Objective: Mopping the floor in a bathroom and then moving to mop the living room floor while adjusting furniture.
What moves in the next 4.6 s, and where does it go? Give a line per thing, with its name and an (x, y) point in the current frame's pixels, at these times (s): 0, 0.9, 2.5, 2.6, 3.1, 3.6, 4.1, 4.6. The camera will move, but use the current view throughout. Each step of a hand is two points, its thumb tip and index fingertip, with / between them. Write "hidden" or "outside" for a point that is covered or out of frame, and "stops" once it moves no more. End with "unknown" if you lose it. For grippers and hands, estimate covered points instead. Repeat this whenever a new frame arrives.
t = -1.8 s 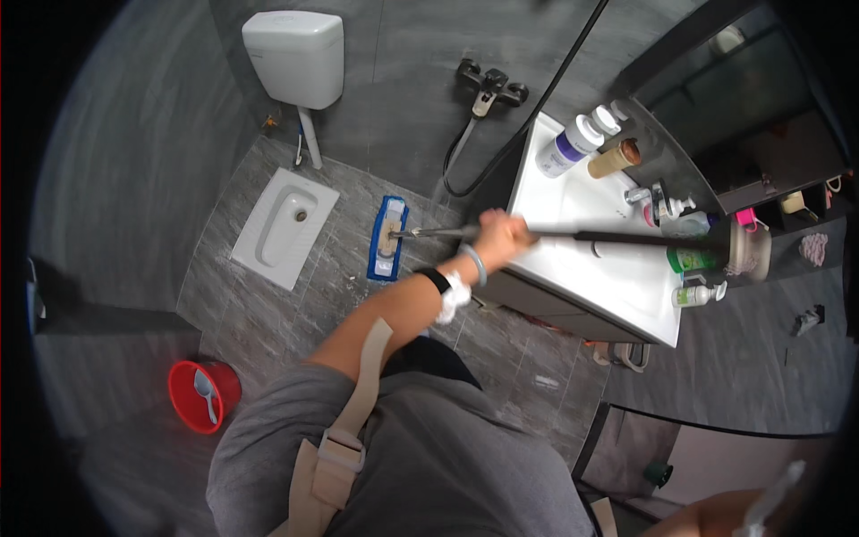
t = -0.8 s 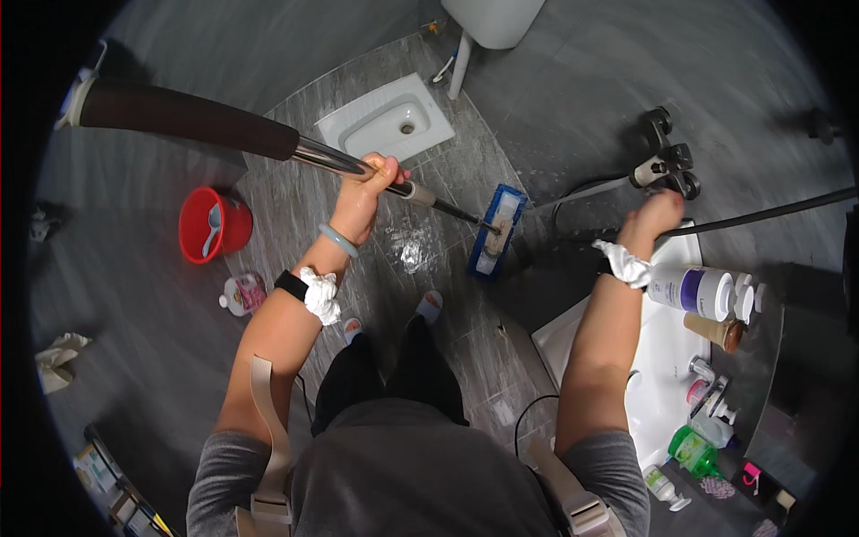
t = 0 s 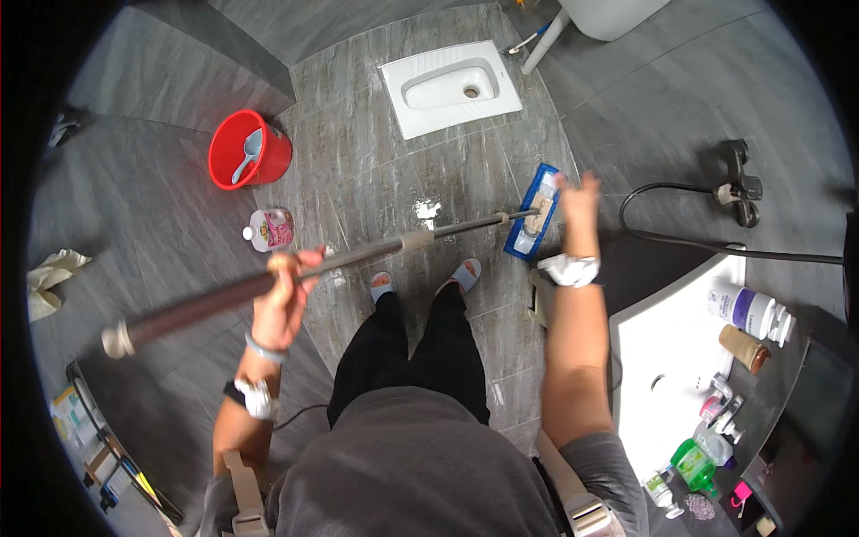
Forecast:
flat mop with metal handle: (369, 251) (431, 295) (414, 233) (411, 240) (422, 259) (483, 219) (484, 227) (448, 260)
blue mop pad: (536, 212) (502, 176) (511, 176) (509, 185) (505, 190) (495, 211) (519, 220) (532, 217)
left hand: (278, 273)/(293, 274) (321, 438)/(319, 452) (410, 255)/(415, 251) (401, 266)/(402, 263) (413, 297)/(405, 297) (490, 235)/(477, 228) (486, 238)/(478, 238) (452, 246)/(450, 250)
right hand: (554, 176)/(587, 175) (421, 286)/(428, 288) (514, 217)/(518, 217) (523, 211)/(529, 210) (525, 195)/(530, 189) (503, 225)/(507, 220) (532, 227)/(536, 224) (563, 222)/(568, 221)

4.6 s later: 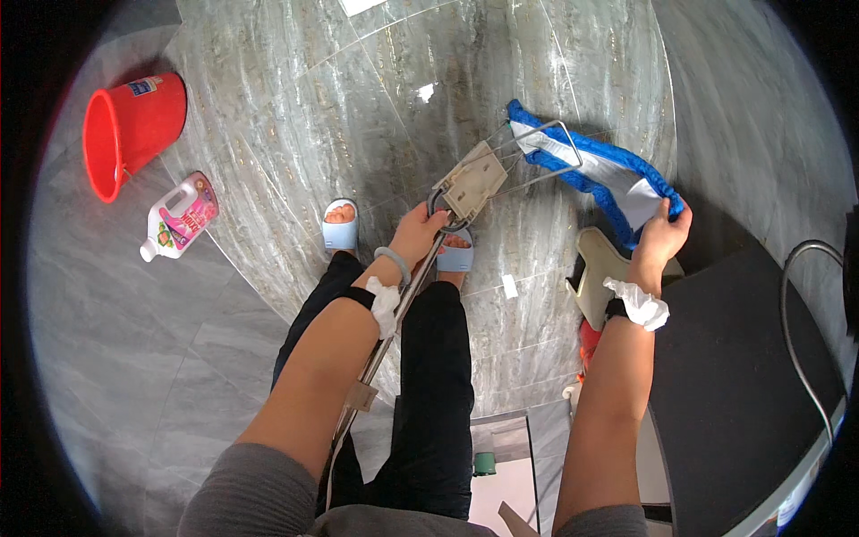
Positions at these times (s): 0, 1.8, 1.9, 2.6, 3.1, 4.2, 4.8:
flat mop with metal handle: (436, 242) (408, 257) (408, 256) (408, 255) (410, 256) (444, 318) (474, 362)
blue mop pad: (601, 168) (476, 131) (477, 130) (474, 130) (486, 124) (619, 160) (706, 194)
left hand: (443, 215)/(441, 218) (399, 256)/(405, 253) (399, 256)/(406, 252) (401, 250)/(406, 251) (415, 249)/(415, 253) (454, 332)/(446, 333) (487, 375)/(478, 372)
right hand: (661, 197)/(667, 195) (462, 146)/(463, 128) (463, 145)/(463, 127) (471, 127)/(488, 125) (523, 112)/(534, 111) (770, 145)/(710, 150) (820, 224)/(821, 211)

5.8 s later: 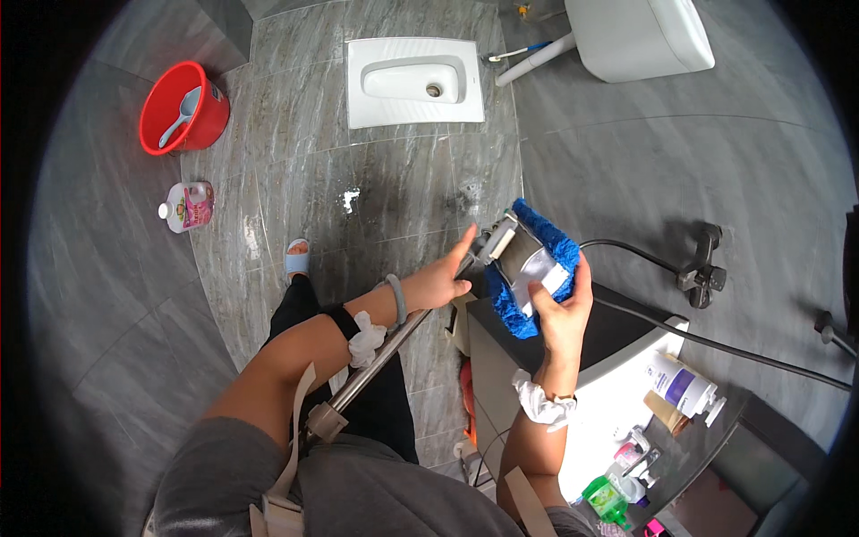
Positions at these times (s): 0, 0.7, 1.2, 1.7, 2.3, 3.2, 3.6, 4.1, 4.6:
flat mop with metal handle: (429, 306) (428, 325) (376, 302) (329, 303) (292, 286) (315, 302) (331, 294) (341, 280) (381, 356)
blue mop pad: (534, 266) (535, 260) (520, 273) (447, 266) (388, 236) (390, 242) (417, 241) (436, 264) (418, 388)
left hand: (469, 284)/(478, 238) (472, 296)/(472, 269) (396, 323)/(398, 303) (329, 321)/(326, 325) (287, 318)/(280, 299) (287, 361)/(279, 337) (303, 349)/(298, 328) (291, 315)/(294, 292) (332, 352)/(337, 331)
right hand: (532, 280)/(566, 246) (534, 316)/(550, 302) (518, 303)/(530, 299) (457, 288)/(466, 282) (398, 258)/(406, 254) (392, 279)/(409, 283) (431, 262)/(439, 262) (441, 431)/(435, 432) (305, 483)/(311, 491)

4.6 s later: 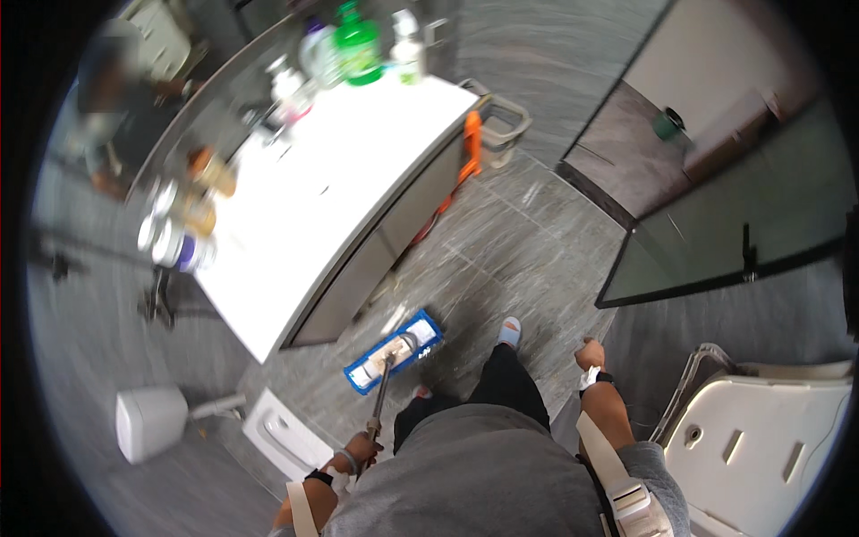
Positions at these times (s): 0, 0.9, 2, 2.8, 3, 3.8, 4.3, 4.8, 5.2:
flat mop with metal handle: (378, 405) (596, 159) (593, 74) (539, 53) (529, 55) (444, 44) (381, 38) (318, 44) (281, 56)
blue mop pad: (393, 350) (626, 143) (589, 56) (517, 43) (504, 48) (422, 45) (359, 40) (299, 47) (268, 59)
left hand: (384, 447)/(377, 445) (593, 173)/(586, 173) (603, 84)/(602, 85) (549, 55)/(551, 56) (542, 56)/(544, 56) (467, 39)/(466, 42) (394, 33)/(394, 35) (332, 36)/(333, 40) (291, 49)/(290, 55)
right hand: (573, 353)/(588, 335) (639, 190)/(639, 192) (652, 98)/(652, 100) (586, 22)/(587, 23) outside outside outside outside (283, 9)/(284, 9)

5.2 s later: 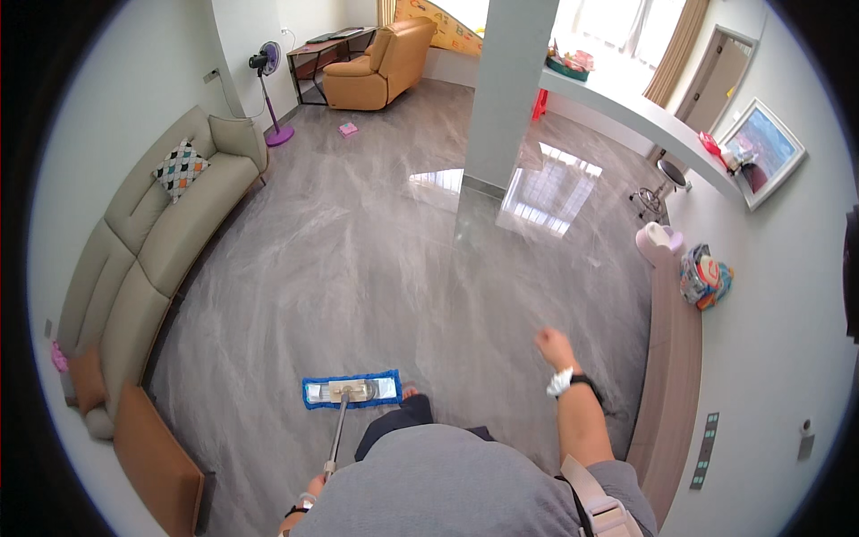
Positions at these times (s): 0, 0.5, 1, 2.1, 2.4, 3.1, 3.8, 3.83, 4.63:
flat mop with metal handle: (334, 447) (312, 296) (288, 159) (418, 34) (434, 40) (463, 49) (483, 47) (482, 47) (556, 56)
blue mop pad: (352, 389) (353, 253) (348, 160) (392, 38) (407, 40) (450, 39) (470, 44) (470, 42) (555, 54)
left hand: (336, 482)/(328, 480) (301, 317)/(299, 314) (316, 162)/(315, 163) (421, 83)/(419, 83) (430, 67)/(422, 61) (457, 67)/(459, 66) (479, 63)/(478, 63) (475, 64)/(474, 64) (554, 82)/(555, 82)
right hand: (536, 338)/(540, 335) (561, 353)/(562, 349) (427, 94)/(427, 92) (423, 32)/(425, 32) (454, 10)/(458, 14) (470, 33)/(473, 34) (511, 17)/(511, 20) (508, 22)/(508, 24) (551, 22)/(553, 25)

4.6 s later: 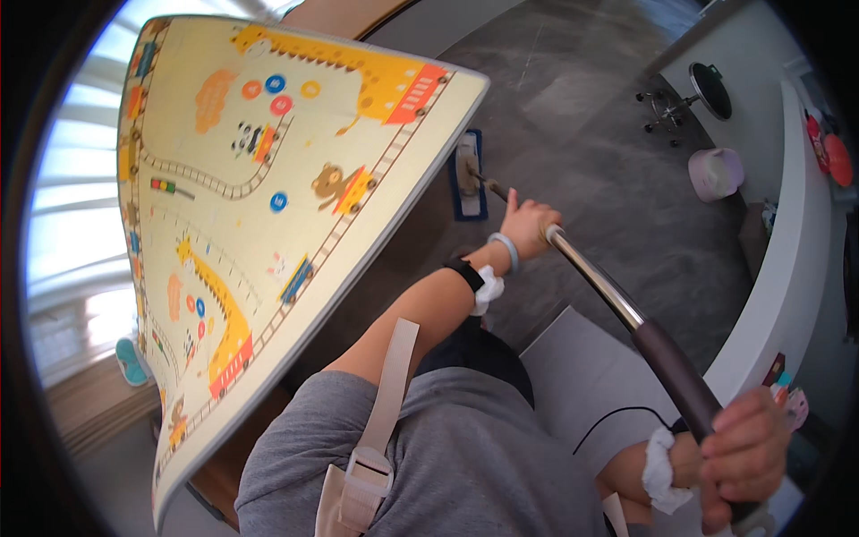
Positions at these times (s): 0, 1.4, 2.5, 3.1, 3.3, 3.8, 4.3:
flat mop with metal handle: (557, 239) (710, 107) (611, 11) (713, 53) (713, 61) (720, 153) (736, 161)
blue mop pad: (468, 175) (677, 42) outside (675, 10) (678, 14) (708, 88) (735, 120)
left hand: (555, 242)/(551, 233) (679, 135)/(682, 138) (577, 50)/(575, 46) (700, 87)/(702, 86) (694, 95)/(695, 93) (676, 184)/(676, 187) (694, 124)/(685, 113)
right hand: (707, 521)/(719, 489) (806, 167)/(805, 173) (698, 6)/(697, 8) unknown

